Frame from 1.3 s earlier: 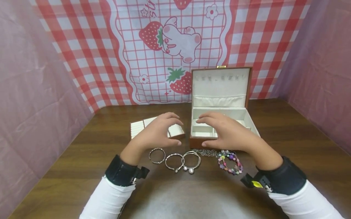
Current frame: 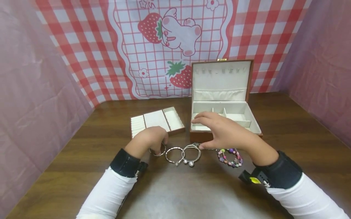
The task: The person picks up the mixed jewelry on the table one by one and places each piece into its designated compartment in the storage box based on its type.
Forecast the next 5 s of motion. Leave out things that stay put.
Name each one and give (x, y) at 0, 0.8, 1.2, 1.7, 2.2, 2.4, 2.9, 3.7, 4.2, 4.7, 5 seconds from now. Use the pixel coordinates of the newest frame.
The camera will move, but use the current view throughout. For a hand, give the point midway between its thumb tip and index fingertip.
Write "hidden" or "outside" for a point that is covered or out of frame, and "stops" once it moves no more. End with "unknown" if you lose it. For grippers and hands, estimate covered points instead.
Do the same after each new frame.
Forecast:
thin silver bangle: (158, 149) (158, 152) (158, 150) (168, 129) (171, 123) (174, 122) (179, 121) (184, 122) (185, 122) (188, 119) (191, 115)
left hand: (165, 150) (166, 153) (165, 151) (176, 130) (180, 123) (182, 122) (187, 120) (193, 123) (192, 121) (190, 113) (189, 110)
right hand: (198, 135) (198, 134) (199, 134) (198, 130) (198, 129) (198, 127) (195, 122) (195, 123) (197, 121) (200, 117) (203, 112)

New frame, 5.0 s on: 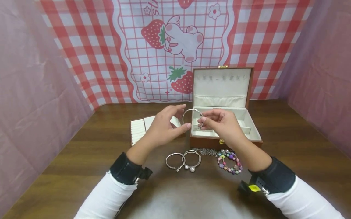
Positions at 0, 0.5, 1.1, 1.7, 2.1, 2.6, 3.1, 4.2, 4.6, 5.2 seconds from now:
thin silver bangle: (192, 119) (204, 107) (209, 99) (206, 97) (204, 106) (203, 116) (202, 117) (203, 124) stops
left hand: (191, 115) (194, 118) (195, 122) (196, 126) stops
right hand: (204, 117) (215, 105) (219, 96) (214, 93) (212, 101) (208, 109) (204, 110) (208, 115) stops

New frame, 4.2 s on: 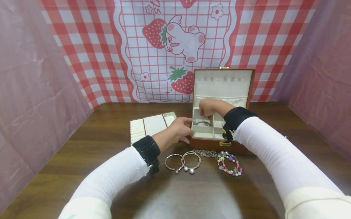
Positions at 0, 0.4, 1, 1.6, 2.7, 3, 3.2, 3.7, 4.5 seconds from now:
left hand: (196, 127) (196, 127) (196, 128) (197, 129) (186, 139) (183, 143) (181, 148) (176, 155) (173, 156)
right hand: (209, 116) (209, 114) (210, 115) (215, 121) (227, 134) (227, 136) (226, 137) stops

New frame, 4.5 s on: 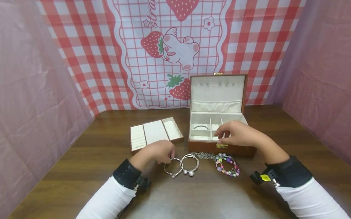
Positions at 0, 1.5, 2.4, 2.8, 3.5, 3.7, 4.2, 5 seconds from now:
twisted silver bangle with small charm: (173, 167) (185, 136) (204, 126) (206, 123) (207, 124) (207, 124) (208, 122) (211, 120)
left hand: (172, 158) (182, 134) (199, 124) (202, 121) (203, 121) (203, 121) (202, 120) (192, 122)
right hand: (220, 140) (214, 131) (214, 122) (217, 117) (217, 119) (217, 119) (219, 118) (221, 116)

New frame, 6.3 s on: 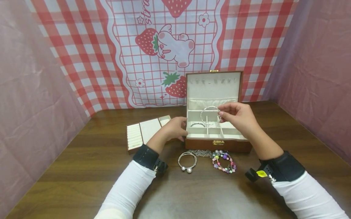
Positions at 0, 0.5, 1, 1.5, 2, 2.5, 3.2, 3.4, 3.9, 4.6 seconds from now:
twisted silver bangle with small charm: (210, 116) (213, 114) (216, 113) (220, 112) (224, 110) (226, 108) (228, 108) (227, 110) (228, 115) (228, 123)
right hand: (221, 111) (224, 110) (226, 109) (231, 108) (234, 105) (236, 104) (234, 102) (232, 103) (230, 109) (231, 117)

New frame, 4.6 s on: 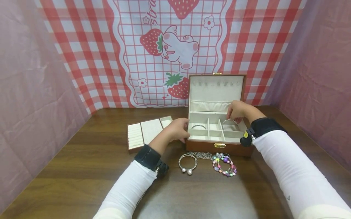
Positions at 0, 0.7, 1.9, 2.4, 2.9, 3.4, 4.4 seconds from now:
right hand: (233, 119) (230, 117) (227, 120) (221, 129) (215, 132) (209, 141) (208, 157)

